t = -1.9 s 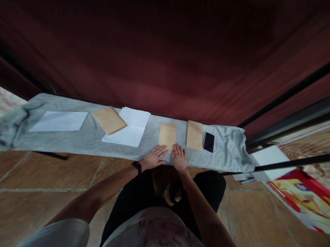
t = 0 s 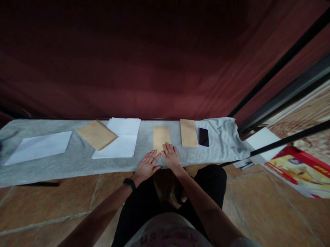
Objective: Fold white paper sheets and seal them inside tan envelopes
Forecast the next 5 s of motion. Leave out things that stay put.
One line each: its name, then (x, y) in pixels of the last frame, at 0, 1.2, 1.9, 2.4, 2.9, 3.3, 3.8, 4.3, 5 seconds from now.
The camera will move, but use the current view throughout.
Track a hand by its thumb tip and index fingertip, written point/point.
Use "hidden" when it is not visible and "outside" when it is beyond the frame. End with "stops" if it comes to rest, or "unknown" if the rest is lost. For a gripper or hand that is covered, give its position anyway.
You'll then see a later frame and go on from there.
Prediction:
left hand: (159, 167)/(160, 155) (166, 145)/(167, 137) (167, 140)/(167, 133) (167, 139)/(165, 132) (164, 140)/(160, 133) (161, 141)/(156, 134) (157, 148)/(154, 140) (159, 154)/(159, 145) (160, 155)/(159, 146)

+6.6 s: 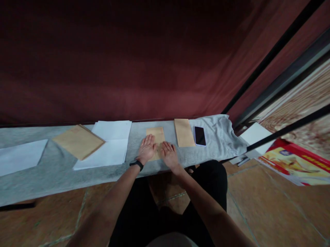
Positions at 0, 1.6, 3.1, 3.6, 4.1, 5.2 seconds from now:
left hand: (155, 145)/(153, 137) (155, 146)/(152, 138) (157, 163)/(157, 151) (157, 163)/(157, 151) (157, 163)/(156, 152) (160, 137)/(160, 130)

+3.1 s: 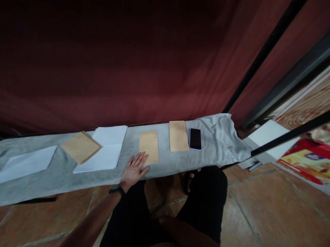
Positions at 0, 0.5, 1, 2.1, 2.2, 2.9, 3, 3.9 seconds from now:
left hand: (148, 168)/(148, 156) (148, 168)/(148, 156) (147, 168)/(147, 157) (153, 141)/(154, 134) (154, 140)/(154, 133) (148, 157)/(150, 148) (148, 156)/(150, 148) (153, 147)/(155, 139)

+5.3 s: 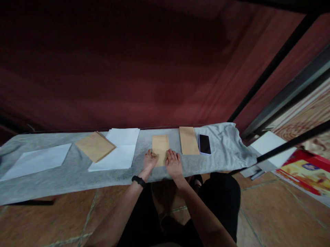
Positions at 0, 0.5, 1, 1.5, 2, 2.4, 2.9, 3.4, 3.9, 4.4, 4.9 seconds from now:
tan envelope: (160, 150) (160, 150) (160, 150) (162, 146) (186, 137) (186, 140) (187, 138) (188, 140) stops
right hand: (168, 160)/(167, 152) (168, 160)/(167, 152) (168, 159)/(167, 152) (170, 157)/(168, 156) (191, 144)/(192, 145) (195, 150)/(196, 145) (180, 147)/(186, 139) (186, 138)/(189, 133) (188, 127)/(188, 127) (186, 130)/(188, 126) (187, 133)/(190, 129)

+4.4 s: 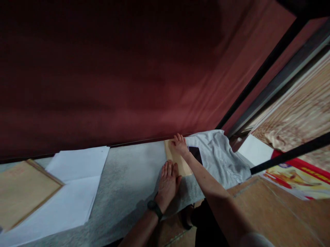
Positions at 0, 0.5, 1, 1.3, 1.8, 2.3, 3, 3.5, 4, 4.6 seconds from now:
white paper sheet: (69, 183) (69, 183) (69, 183) (69, 183) (69, 187) (70, 188) (121, 180) (136, 173) (135, 171) (131, 153)
left hand: (178, 177)/(176, 164) (178, 177)/(175, 164) (169, 181)/(168, 167) (100, 204)/(86, 196) (78, 221)/(86, 211) (84, 225)/(83, 218) (141, 208)/(147, 203) (117, 182)/(115, 173) (113, 176)/(110, 168) (98, 180)/(101, 168)

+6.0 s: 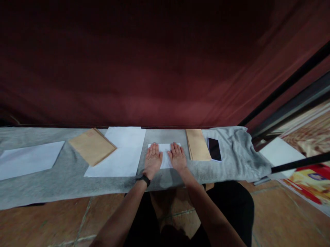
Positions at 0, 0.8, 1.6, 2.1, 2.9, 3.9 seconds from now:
left hand: (160, 154)/(157, 146) (158, 154)/(155, 146) (160, 154)/(155, 146) (169, 161)/(164, 152) (156, 164)/(153, 154) (160, 168)/(158, 157)
right hand: (169, 153)/(171, 145) (161, 154)/(162, 147) (172, 156)/(177, 148) (173, 156)/(176, 148) (157, 167)/(160, 157) (176, 170)/(180, 159)

